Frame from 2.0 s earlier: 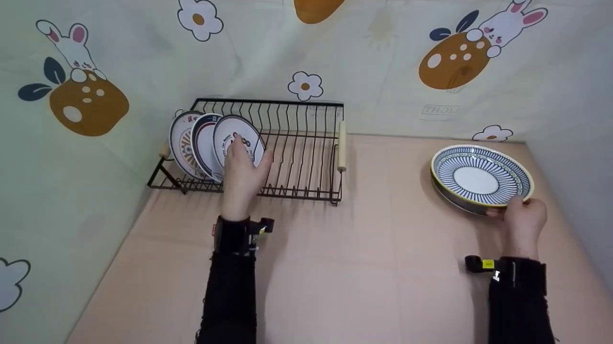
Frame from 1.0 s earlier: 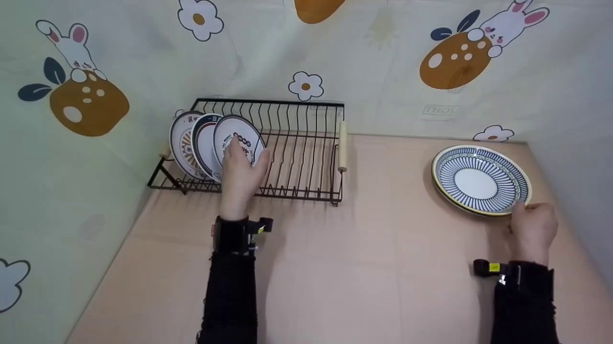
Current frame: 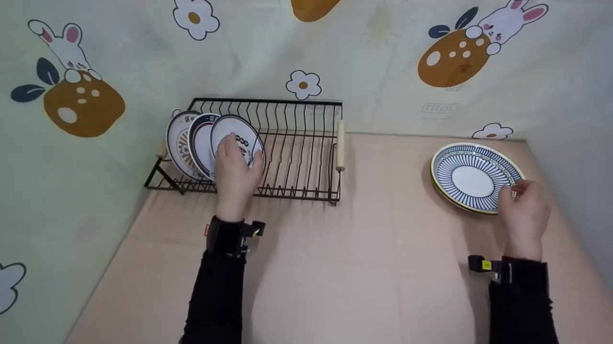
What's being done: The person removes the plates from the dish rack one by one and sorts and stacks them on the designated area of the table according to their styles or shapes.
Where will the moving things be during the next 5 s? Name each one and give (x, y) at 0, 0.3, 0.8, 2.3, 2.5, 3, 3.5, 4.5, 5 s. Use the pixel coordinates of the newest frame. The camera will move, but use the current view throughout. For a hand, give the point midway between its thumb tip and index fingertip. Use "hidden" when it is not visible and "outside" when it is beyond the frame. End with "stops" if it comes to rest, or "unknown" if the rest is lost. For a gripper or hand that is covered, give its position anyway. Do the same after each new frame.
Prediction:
white plate with red Chinese characters: (237, 149) (237, 149) (237, 149) (237, 149) (237, 149) (238, 150) (238, 150) (228, 140) (227, 129)
left hand: (241, 144) (232, 143) (222, 145) (210, 144) (210, 146) (211, 150) (209, 152) (204, 144) (200, 135)
right hand: (512, 187) (504, 184) (497, 183) (463, 185) (457, 184) (444, 183) (433, 181) (413, 177) (411, 177)

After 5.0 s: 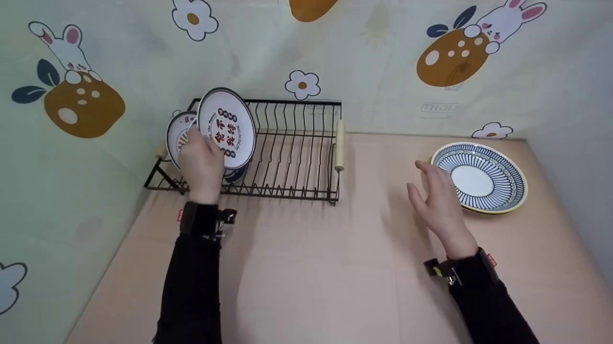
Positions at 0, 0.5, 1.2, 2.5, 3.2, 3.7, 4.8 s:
white plate with red Chinese characters: (226, 129) (244, 122) (278, 126) (322, 141) (341, 152) (356, 160) (373, 168)
left hand: (199, 136) (213, 133) (239, 137) (283, 148) (299, 154) (313, 159) (323, 164)

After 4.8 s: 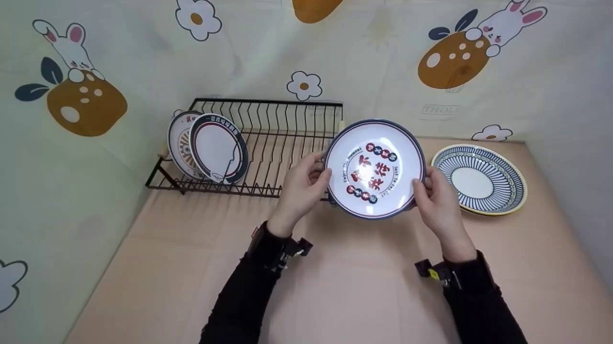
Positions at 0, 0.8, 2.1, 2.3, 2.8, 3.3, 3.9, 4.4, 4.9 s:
white plate with red Chinese characters: (374, 169) (392, 162) (394, 170) (393, 173) (392, 178) (392, 181) (389, 184) stops
left hand: (325, 164) (306, 156) (251, 145) (247, 145) (239, 144) (227, 144) (211, 143) (206, 143) (201, 144)
right hand: (411, 177) (427, 173) (426, 180) (424, 182) (423, 186) (422, 189) (420, 191) stops

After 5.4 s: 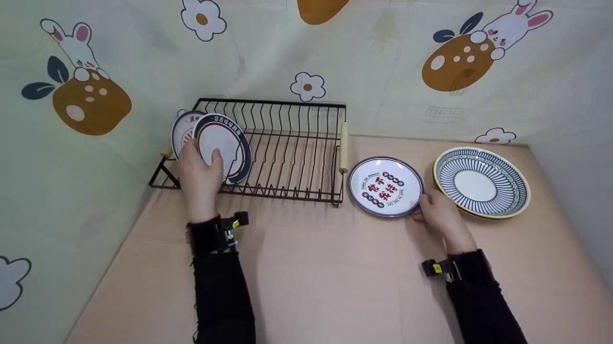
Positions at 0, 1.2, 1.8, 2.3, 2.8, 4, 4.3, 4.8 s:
white plate with dark teal rim and red ring: (221, 148) (221, 148) (221, 148) (221, 148) (222, 148) (221, 148) (221, 144) (216, 134)
left hand: (203, 148) (196, 150) (195, 146) (195, 149) (195, 148) (194, 153) (195, 149) (191, 143)
right hand: (417, 198) (422, 181) (419, 181) (418, 181) (424, 179) (412, 181) (409, 180) (404, 179)

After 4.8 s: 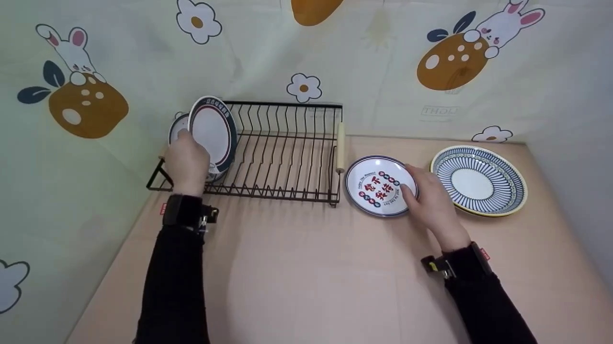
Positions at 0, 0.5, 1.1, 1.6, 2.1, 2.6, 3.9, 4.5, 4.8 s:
white plate with dark teal rim and red ring: (213, 136) (212, 126) (232, 125) (246, 123) (266, 122) (282, 127) (307, 136) (332, 148) (344, 154)
left hand: (188, 145) (185, 136) (201, 139) (215, 139) (234, 142) (249, 145) (272, 150) (293, 158) (304, 163)
right hand: (401, 178) (401, 178) (398, 177) (396, 176) (395, 172) (399, 173) (396, 175) (392, 174) (389, 175)

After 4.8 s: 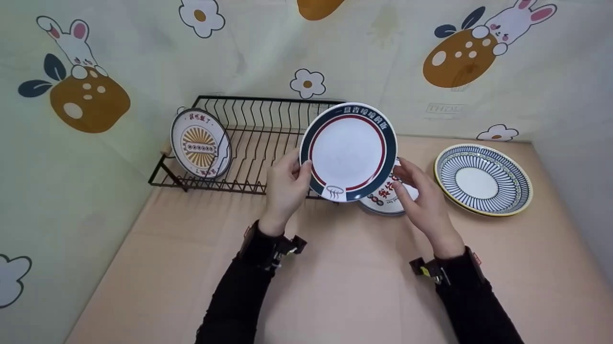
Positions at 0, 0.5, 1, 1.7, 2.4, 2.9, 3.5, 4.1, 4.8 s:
white plate with dark teal rim and red ring: (348, 152) (363, 161) (368, 163) (388, 154) (400, 150) (402, 151) (399, 160) (394, 168) (392, 175)
left hand: (307, 160) (320, 167) (326, 169) (316, 161) (280, 149) (265, 146) (254, 146) (240, 145) (221, 145)
right hand: (393, 174) (397, 175) (403, 177) (422, 171) (432, 169) (434, 169) (429, 175) (426, 181) (423, 186)

